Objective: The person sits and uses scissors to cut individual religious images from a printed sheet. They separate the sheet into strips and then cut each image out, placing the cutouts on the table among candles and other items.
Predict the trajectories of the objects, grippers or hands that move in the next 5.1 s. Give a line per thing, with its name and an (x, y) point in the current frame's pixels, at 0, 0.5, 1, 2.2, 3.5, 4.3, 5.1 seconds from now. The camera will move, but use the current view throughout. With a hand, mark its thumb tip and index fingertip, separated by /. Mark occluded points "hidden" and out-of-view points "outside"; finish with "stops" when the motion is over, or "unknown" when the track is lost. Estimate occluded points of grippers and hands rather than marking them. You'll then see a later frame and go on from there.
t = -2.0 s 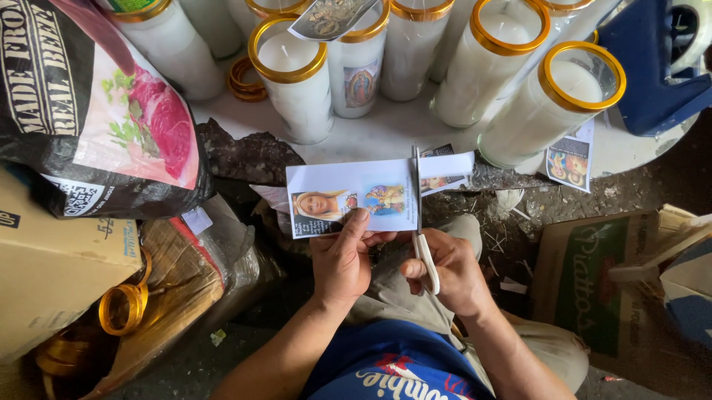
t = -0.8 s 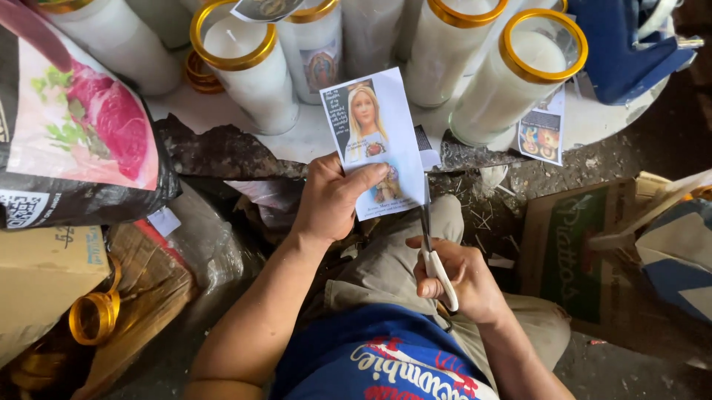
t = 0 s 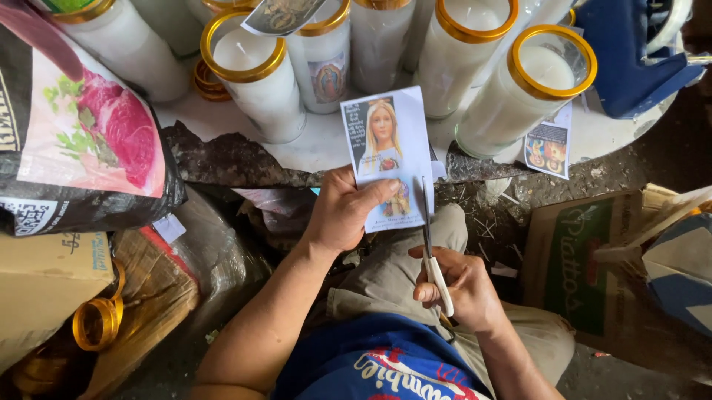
white-handled scissors: (429, 253) (437, 242) (445, 237) (459, 181) (391, 215) (390, 190) (474, 169)
Virgin Mary portrait card: (383, 131) (400, 152) (413, 178) (331, 163) (342, 157) (343, 154) (395, 194)
blue and gold saint picture card: (395, 202) (404, 218) (411, 241) (403, 165) (412, 143) (401, 144) (401, 144)
left hand: (396, 186)/(404, 171) (409, 202)/(419, 192) (428, 225)/(429, 224) (326, 163)/(333, 167) (336, 158)/(347, 155) (337, 153)/(347, 155) (408, 212)/(410, 208)
right hand: (416, 294)/(412, 258) (420, 284)/(423, 267) (419, 275)/(419, 241) (420, 229)/(433, 191) (369, 251)/(380, 250) (372, 221)/(385, 231) (426, 199)/(446, 175)

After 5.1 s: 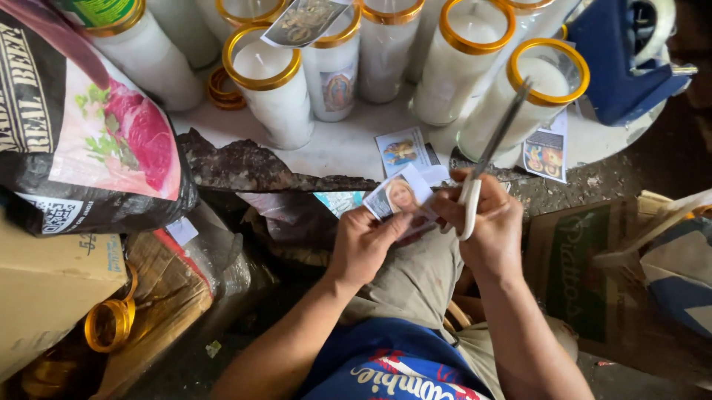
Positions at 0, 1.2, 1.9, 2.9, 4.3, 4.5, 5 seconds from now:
white-handled scissors: (476, 172) (426, 239) (441, 234) (573, 207) (436, 240) (429, 227) (434, 224)
Virgin Mary portrait card: (400, 197) (393, 189) (361, 161) (395, 131) (385, 132) stops
Holy Family picture card: (544, 156) (544, 156) (544, 156) (544, 156) (324, 237) stops
pale Our Lady of Fatima picture card: hidden hidden hidden (554, 108) (373, 195) stops
Virgin Mary portrait card: hidden hidden hidden (566, 58) (422, 144) (417, 150) (421, 150)
left hand: (414, 213)/(415, 209) (413, 197)/(415, 196) (379, 169)/(376, 184) (402, 177)/(402, 153) (393, 186)/(381, 187) (386, 185)/(376, 187) (386, 186)/(393, 182)
right hand: (430, 201)/(449, 178) (402, 278)/(413, 268) (416, 267)/(423, 240) (552, 191)/(566, 188) (435, 286)/(426, 249) (430, 273)/(419, 240) (438, 268)/(425, 238)

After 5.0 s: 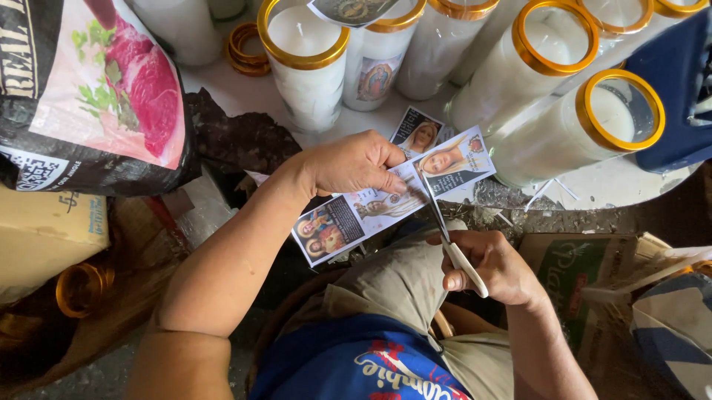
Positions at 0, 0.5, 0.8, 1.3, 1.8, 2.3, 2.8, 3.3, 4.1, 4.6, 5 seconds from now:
white-handled scissors: (446, 238) (446, 225) (446, 213) (501, 186) (492, 204) (454, 257) (454, 256) (455, 254) (457, 256) (445, 269) (422, 246)
Holy Family picture card: (327, 231) (335, 225) (336, 217) (354, 259) (354, 215) (345, 206) (355, 214) (356, 213) (363, 220) (365, 199) (375, 189)
pale Our Lady of Fatima picture card: (387, 199) (396, 195) (395, 186) (418, 210) (423, 187) (413, 186) (425, 199) (426, 198) (435, 211) (436, 179) (440, 166)
Virgin Mary portrait card: (454, 161) (465, 162) (453, 146) stops
left hand: (405, 190)/(413, 186) (418, 190)/(419, 186) (415, 184)/(417, 180) (407, 233)/(392, 221) (352, 212)/(348, 219) (349, 205)/(342, 209) (358, 211)/(352, 214) (358, 210)/(353, 213) (365, 215)/(359, 216) (365, 194)/(357, 204) (375, 186)/(366, 193)
right hand: (443, 285)/(432, 249) (440, 270)/(436, 247) (434, 253)/(448, 247) (457, 212)/(476, 183) (440, 239)/(462, 223) (438, 297)/(437, 261) (438, 294)/(435, 263) (438, 295)/(434, 266) (438, 294)/(437, 262) (431, 307)/(425, 275) (410, 291)/(407, 257)

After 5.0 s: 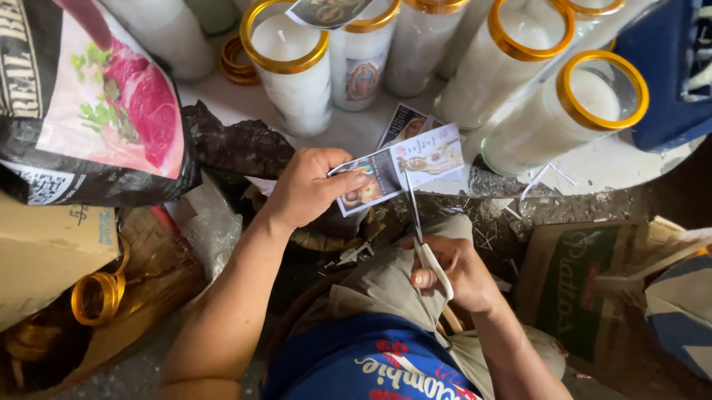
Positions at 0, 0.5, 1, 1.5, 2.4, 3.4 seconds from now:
white-handled scissors: (421, 239) (420, 237) (421, 233) (420, 211) (476, 179) (434, 235)
Holy Family picture card: (367, 183) (369, 183) (374, 181) (378, 174) (400, 214) (415, 164)
left hand: (367, 181)/(359, 188) (369, 179)/(363, 183) (372, 179)/(366, 182) (376, 172)/(372, 174) (402, 217)/(395, 225) (426, 166)/(423, 178)
right hand: (410, 283)/(406, 251) (411, 277)/(406, 245) (408, 274)/(406, 245) (406, 248)/(417, 248) (430, 212)/(445, 180) (408, 279)/(412, 240)

